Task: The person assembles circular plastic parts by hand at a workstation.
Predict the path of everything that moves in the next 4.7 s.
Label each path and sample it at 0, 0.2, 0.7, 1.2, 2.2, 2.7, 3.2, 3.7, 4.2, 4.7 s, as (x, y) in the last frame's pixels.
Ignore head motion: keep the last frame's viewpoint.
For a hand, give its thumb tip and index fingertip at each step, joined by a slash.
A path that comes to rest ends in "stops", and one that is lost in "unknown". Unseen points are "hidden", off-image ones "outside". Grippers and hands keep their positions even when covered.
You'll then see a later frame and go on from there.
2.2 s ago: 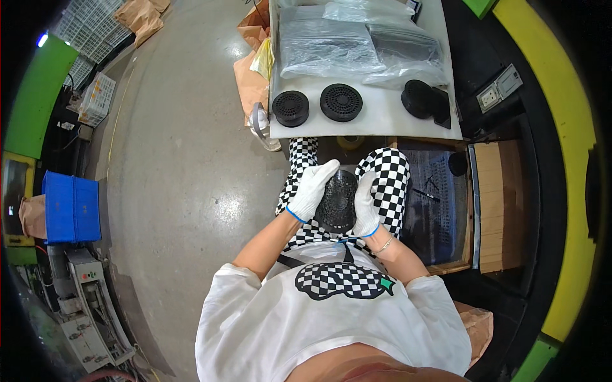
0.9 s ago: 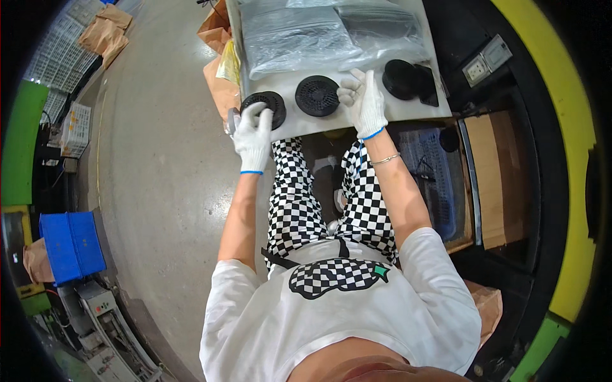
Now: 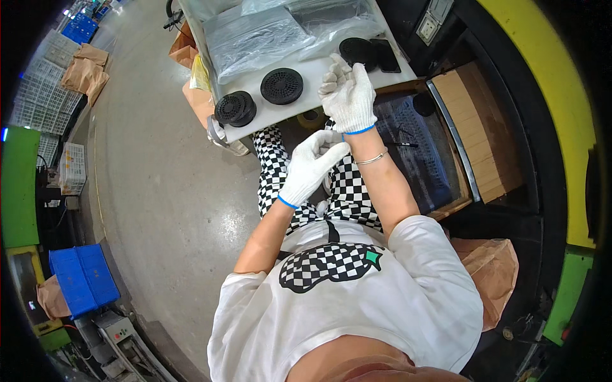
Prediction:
left hand: (343, 147)/(341, 140) (340, 140)/(338, 134) (330, 141)/(326, 134) (334, 147)/(335, 138) (288, 308)/(316, 337) (216, 312)/(302, 348) (271, 305)/(313, 343) (385, 224)/(405, 193) (359, 214)/(369, 201) (378, 319)/(364, 299)
right hand: (360, 64)/(335, 58) (363, 64)/(338, 59) (349, 72)/(329, 67) (360, 63)/(341, 58) unknown

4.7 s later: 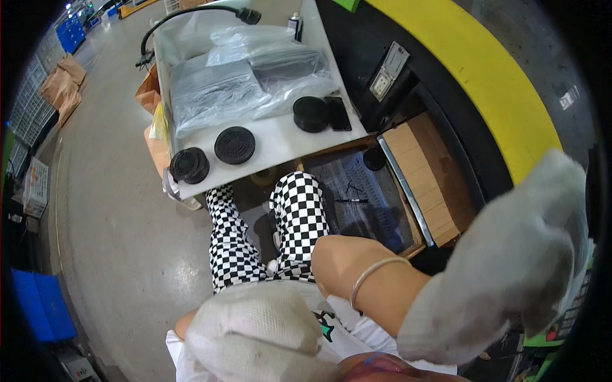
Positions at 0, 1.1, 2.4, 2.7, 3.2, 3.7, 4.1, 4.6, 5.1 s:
left hand: outside/(302, 366) (236, 360)/(261, 360) (335, 378)/(343, 349) (296, 227)/(296, 220) (154, 235)/(163, 235) (155, 245)/(154, 243) (158, 274)/(148, 269) (124, 314)/(118, 312) (127, 323)/(118, 320)

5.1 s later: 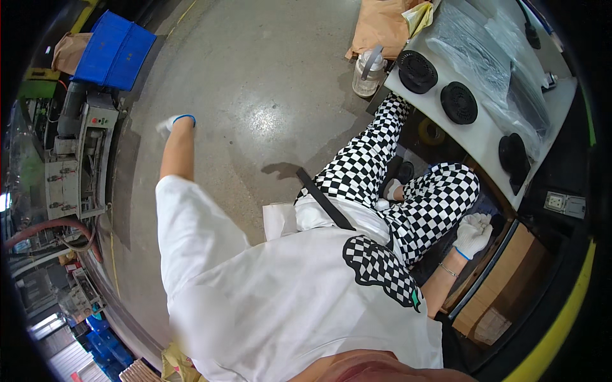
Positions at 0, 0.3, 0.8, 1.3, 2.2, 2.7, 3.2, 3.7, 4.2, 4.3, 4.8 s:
large black perforated plastic disc: hidden hidden hidden (426, 254) (452, 185) (442, 186) (443, 159) (431, 153) (421, 152) (422, 149) (435, 152)
small black perforated plastic disc: hidden hidden hidden (454, 241) (454, 241) (454, 241) (454, 241) (466, 242) (493, 199) (493, 202) (473, 198)
left hand: (197, 118)/(191, 109) (210, 86)/(212, 79) (242, 87)/(243, 77) (379, 119)/(385, 107) (466, 187)/(467, 185) (459, 181)/(464, 177) (452, 151)/(457, 147) (434, 139)/(438, 136) (422, 136)/(430, 133) (424, 134)/(434, 135) (437, 137)/(452, 143)
right hand: (491, 223)/(488, 218) (491, 223)/(488, 216) (487, 241)/(487, 232) (453, 257)/(455, 263) (464, 230)/(459, 232) (472, 226)/(465, 223) (443, 236)/(459, 240) (473, 245)/(476, 242) (502, 220)/(507, 209) (501, 220)/(508, 210) (446, 215)/(455, 205)

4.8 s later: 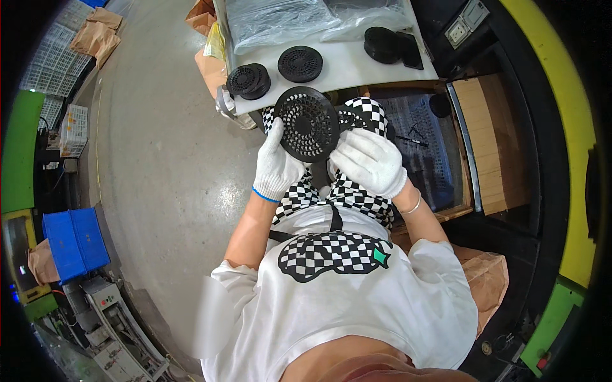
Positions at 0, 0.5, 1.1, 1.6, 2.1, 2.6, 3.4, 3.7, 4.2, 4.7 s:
large black perforated plastic disc: (305, 124) (294, 116) (298, 121) (296, 118) (294, 107) (293, 105) (296, 110) (291, 104) (289, 107) (289, 114)
small black perforated plastic disc: (350, 127) (323, 114) (325, 120) (318, 129) (307, 123) (305, 121) (308, 134) (306, 131) (301, 133) (301, 134)
thin black trimming knife: (412, 140) (412, 140) (412, 140) (412, 140) (412, 140) (435, 142) (341, 124) (341, 119) (325, 114) (321, 122)
left hand: (282, 120)/(299, 108) (284, 121)/(282, 111) (288, 127)/(287, 114) (288, 114)/(290, 106) (280, 100)/(284, 91) (278, 100)/(280, 91) (275, 106)/(283, 97) (284, 104)/(288, 95) (283, 104)/(289, 96) (283, 111)/(290, 103)
right hand: (347, 162)/(338, 151) (385, 122)/(378, 107) (353, 125)/(350, 103) (340, 135)/(340, 117) (413, 149)/(413, 136) (427, 140)/(423, 142) (324, 126)/(325, 132) (347, 110)/(333, 118) (329, 114)/(332, 127) (325, 120)/(325, 130)

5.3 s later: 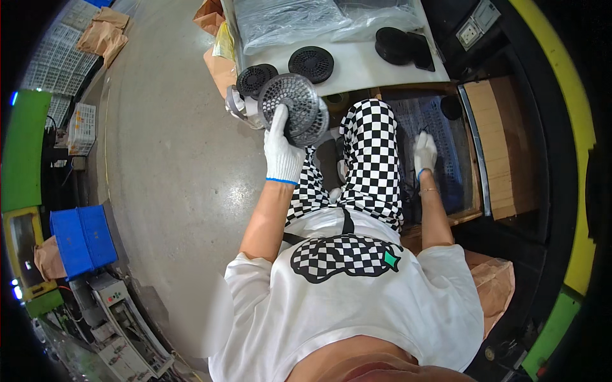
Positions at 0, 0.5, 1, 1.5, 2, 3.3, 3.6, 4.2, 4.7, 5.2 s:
large black perforated plastic disc: (288, 104) (332, 146) (329, 173) (331, 186) (326, 184) (328, 66) (319, 68) (310, 67) stops
small black perforated plastic disc: (307, 122) (351, 148) (334, 159) (334, 162) (328, 159) (259, 83) (260, 84) (261, 84) (256, 85) (262, 83)
left hand: (283, 108)/(284, 98) (327, 145)/(327, 131) (336, 154)/(322, 154) (324, 139)/(320, 165) (321, 137)/(322, 162) (250, 84)/(253, 86) (256, 84)/(235, 78) (278, 93)/(262, 67) (302, 88)/(300, 47) (273, 102)/(258, 66)
right hand: (420, 132)/(416, 136) (357, 147)/(353, 133) (341, 139)/(336, 151) (349, 136)/(321, 157) (353, 135)/(315, 160) (339, 50)/(339, 55) (329, 59)/(347, 56) (331, 55)/(338, 48) (319, 62)/(330, 58) (358, 72)/(363, 68)

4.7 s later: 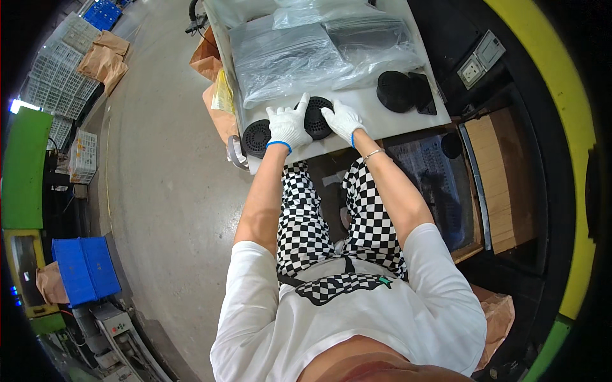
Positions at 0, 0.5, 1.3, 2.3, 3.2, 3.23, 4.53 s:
left hand: (306, 140)/(304, 95) (277, 155)/(261, 116) (277, 150)/(269, 114) (342, 216)/(344, 216) (338, 215)/(337, 215) stops
right hand: (323, 111)/(333, 105) (363, 123)/(367, 116) (361, 121)/(361, 122) (364, 124)/(364, 129) stops

